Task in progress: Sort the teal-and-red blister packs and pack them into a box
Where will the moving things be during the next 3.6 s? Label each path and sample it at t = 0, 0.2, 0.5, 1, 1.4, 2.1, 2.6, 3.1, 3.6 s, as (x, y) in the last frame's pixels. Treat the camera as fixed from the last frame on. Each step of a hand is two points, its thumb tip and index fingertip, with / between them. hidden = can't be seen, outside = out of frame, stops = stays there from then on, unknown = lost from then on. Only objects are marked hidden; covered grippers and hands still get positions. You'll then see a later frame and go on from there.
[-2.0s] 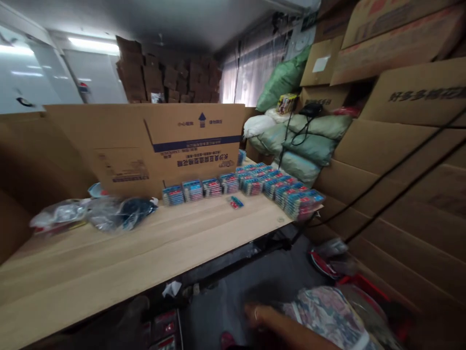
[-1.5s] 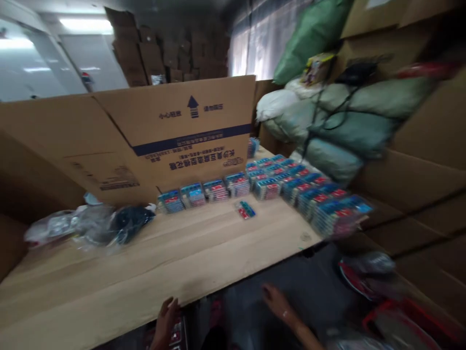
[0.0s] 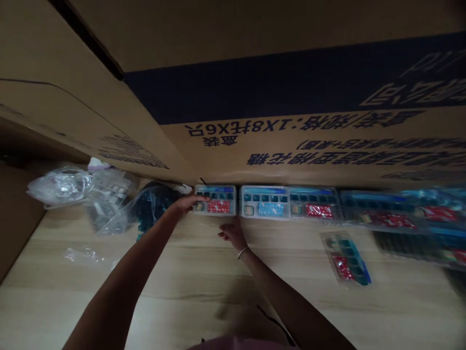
stack of teal-and-red blister packs: (216, 200) (207, 212) (212, 268) (217, 281) (234, 275) (234, 284) (250, 293) outside outside
left hand: (208, 202)/(209, 196) (202, 212)/(205, 203) (204, 259)/(217, 232) (208, 283)/(209, 272) (218, 292)/(210, 274) (220, 309)/(215, 292) (228, 336)/(223, 294) outside outside
right hand: (223, 229)/(227, 216) (216, 253)/(219, 232) (237, 263)/(235, 261) (222, 280)/(221, 254) (241, 274)/(239, 266) unknown

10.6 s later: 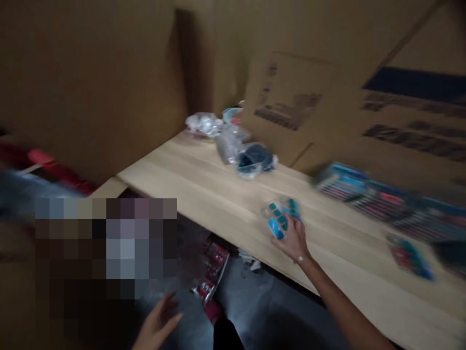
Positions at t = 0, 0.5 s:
teal-and-blue blister pack: (275, 221) outside
left hand: (195, 312)/(187, 292) outside
right hand: (271, 239)/(280, 216) outside

